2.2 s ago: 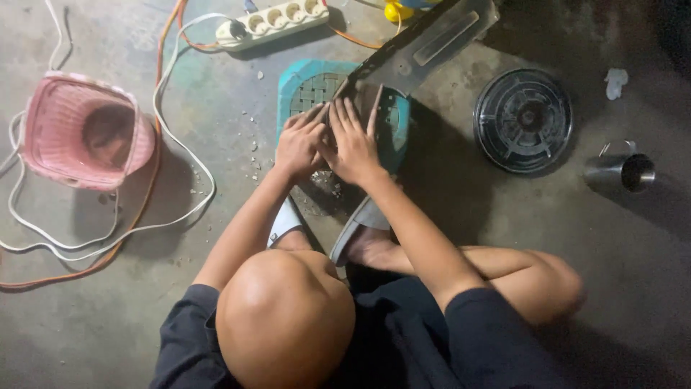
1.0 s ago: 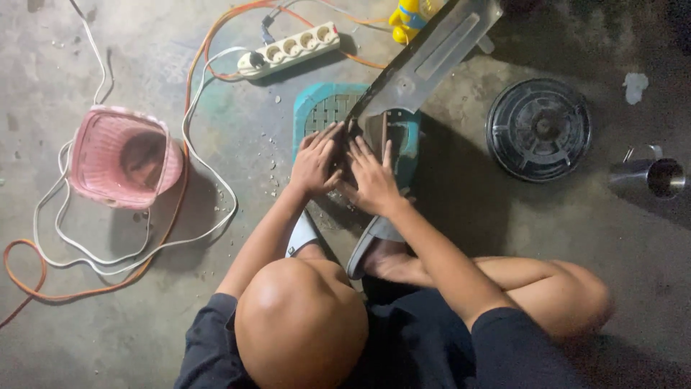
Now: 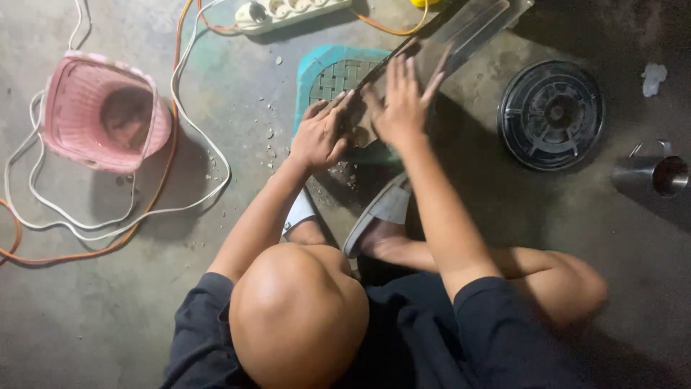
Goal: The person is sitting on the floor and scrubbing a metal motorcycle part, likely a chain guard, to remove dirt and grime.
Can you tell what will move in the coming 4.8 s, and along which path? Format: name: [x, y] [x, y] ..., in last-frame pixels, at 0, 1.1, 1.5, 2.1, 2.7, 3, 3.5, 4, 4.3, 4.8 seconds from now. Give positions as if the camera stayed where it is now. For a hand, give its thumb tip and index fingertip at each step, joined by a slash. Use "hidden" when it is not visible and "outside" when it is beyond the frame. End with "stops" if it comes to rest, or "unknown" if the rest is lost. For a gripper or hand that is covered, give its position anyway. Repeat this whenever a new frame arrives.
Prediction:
dark metal chain guard: [426, 58] [434, 62] [434, 58] [424, 55] [404, 85] [384, 84] [380, 91] stops
brown sandpaper piece: [410, 54] [399, 77] [409, 73] [441, 57] [383, 91] [398, 92] [411, 104] [393, 105] [453, 94] [431, 92]
left hand: [348, 138]/[350, 99] [348, 139]/[353, 110] [347, 140]/[346, 122] [363, 152]/[344, 118] [331, 166]/[335, 134] [352, 151]/[366, 90] [350, 150]/[362, 100] [354, 149]/[366, 98] [352, 148]/[368, 95] [362, 145]/[366, 91]
right hand: [367, 87]/[394, 58] [351, 131]/[362, 93] [376, 116]/[375, 83] [391, 83]/[420, 60] [354, 139]/[362, 97] [389, 137]/[387, 90] [377, 135]/[394, 100] [361, 129]/[385, 92] [399, 112]/[432, 85] [379, 112]/[406, 81]

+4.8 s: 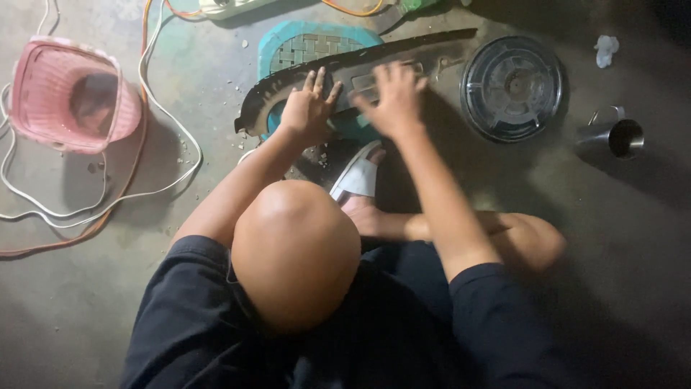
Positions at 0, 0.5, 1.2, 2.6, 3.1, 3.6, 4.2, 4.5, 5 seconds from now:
brown sandpaper piece: [399, 78] [394, 76] [392, 65] [397, 65] [413, 60] [398, 73] [406, 70] [415, 72] [384, 91]
left hand: [337, 134]/[338, 81] [325, 134]/[339, 82] [329, 118]/[340, 86] [331, 117]/[343, 82] [328, 118]/[342, 85] [339, 127]/[343, 86] [326, 136]/[345, 90] [328, 127]/[345, 87] [334, 135]/[345, 88]
right hand: [350, 97]/[376, 69] [357, 101]/[366, 73] [357, 80]/[368, 64] [362, 77]/[373, 66] [382, 71]/[398, 56] [359, 95]/[375, 69] [374, 99]/[379, 70] [391, 90]/[400, 67] [381, 107]/[374, 81]

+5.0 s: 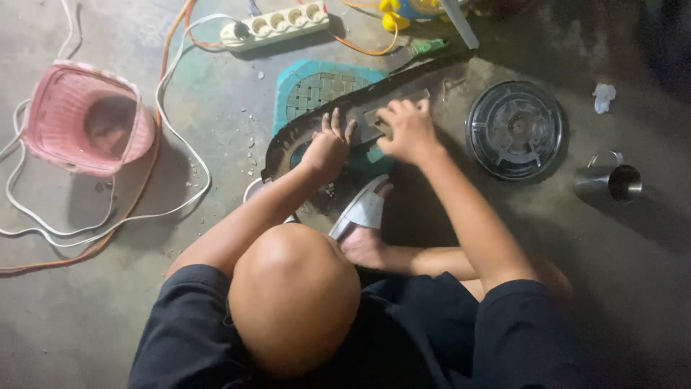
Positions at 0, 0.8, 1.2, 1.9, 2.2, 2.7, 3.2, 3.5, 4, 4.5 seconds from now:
brown sandpaper piece: [389, 125] [404, 107] [391, 134] [389, 123] [400, 115] [388, 125] [394, 123] [405, 116] [392, 120] [380, 126]
left hand: [339, 164]/[352, 121] [340, 160]/[352, 119] [342, 160]/[352, 120] [342, 160]/[357, 117] [342, 138]/[356, 114] [341, 138]/[358, 115] [342, 139]/[359, 115] [338, 136]/[358, 114] [344, 139]/[361, 116] [339, 135]/[361, 116]
right hand: [386, 140]/[379, 116] [393, 116]/[390, 107] [382, 156]/[381, 112] [396, 130]/[385, 115] [403, 119]/[394, 108] [391, 130]/[381, 118] [399, 126]/[389, 117] [410, 119]/[399, 110] [397, 124]/[388, 119] [386, 130]/[377, 124]

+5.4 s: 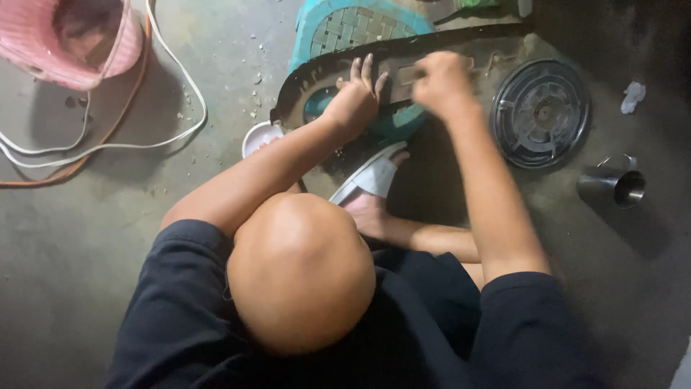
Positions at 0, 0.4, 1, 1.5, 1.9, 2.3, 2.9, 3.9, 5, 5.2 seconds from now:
brown sandpaper piece: [420, 73] [422, 76] [405, 87] [447, 75] [428, 76] [414, 87] [446, 75] [461, 73] [454, 81] [465, 72]
right hand: [426, 81]/[419, 65] [428, 81]/[419, 73] [411, 88]/[405, 83] [451, 72]/[445, 72] [428, 79]/[425, 73] [417, 90]/[412, 79] [445, 79]/[440, 67] [464, 72]/[458, 72] [454, 84]/[444, 77] [449, 91]/[438, 80]

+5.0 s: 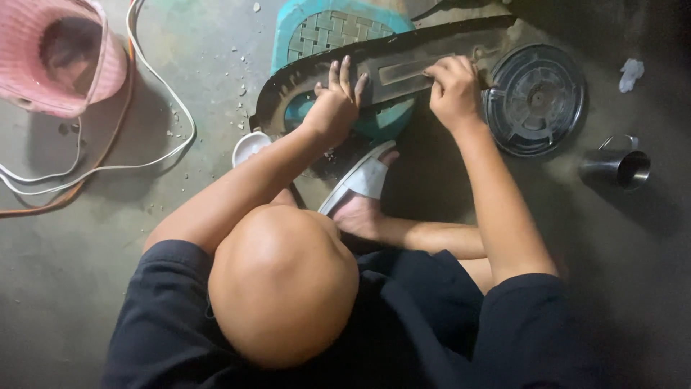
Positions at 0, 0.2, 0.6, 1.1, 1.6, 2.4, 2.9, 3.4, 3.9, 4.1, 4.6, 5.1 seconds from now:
brown sandpaper piece: [438, 76] [449, 66] [443, 65] [387, 87] [435, 71] [456, 60] [441, 62] [394, 87] [421, 89] [413, 85] [431, 81] [400, 87]
left hand: [340, 97]/[363, 70] [340, 98]/[363, 71] [344, 103]/[366, 72] [340, 96]/[364, 74] [341, 102]/[362, 72] [344, 106]/[360, 72] [352, 126]/[351, 105] [366, 109]/[356, 88] [365, 107]/[357, 87] [364, 106]/[359, 87] [363, 105]/[355, 85] [359, 107]/[367, 72]
right hand: [440, 79]/[428, 73] [435, 86]/[422, 77] [436, 85]/[427, 77] [392, 89]/[382, 83] [435, 74]/[429, 65] [459, 66]/[452, 60] [431, 79]/[426, 70] [391, 92]/[382, 93] [417, 88]/[409, 86] [383, 98]/[375, 100] [426, 80]/[420, 81] [370, 100]/[364, 98]

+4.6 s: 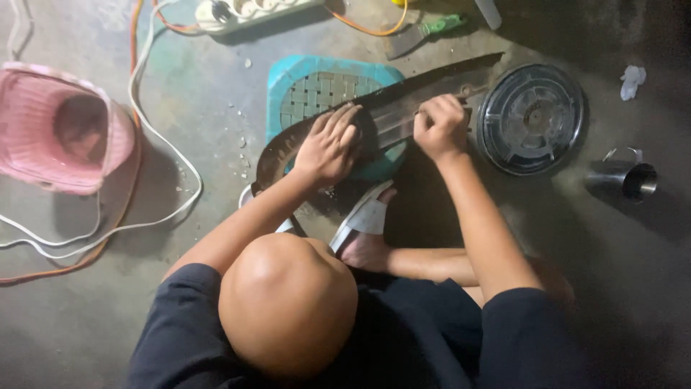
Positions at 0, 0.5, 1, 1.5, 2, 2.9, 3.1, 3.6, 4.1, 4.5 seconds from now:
brown sandpaper piece: [430, 112] [399, 122] [442, 106] [399, 124] [419, 117] [405, 123] [428, 116] [419, 116] [399, 123] [398, 125]
left hand: [362, 147]/[352, 128] [359, 148]/[363, 114] stops
right hand: [425, 112]/[419, 114] [370, 138]/[364, 137] [418, 114]/[413, 116] [370, 137]/[364, 137] [405, 123]/[402, 123] [385, 125]/[381, 125] [404, 116]/[405, 117] [399, 127]/[396, 121] [375, 135]/[366, 132] [373, 137]/[365, 132]

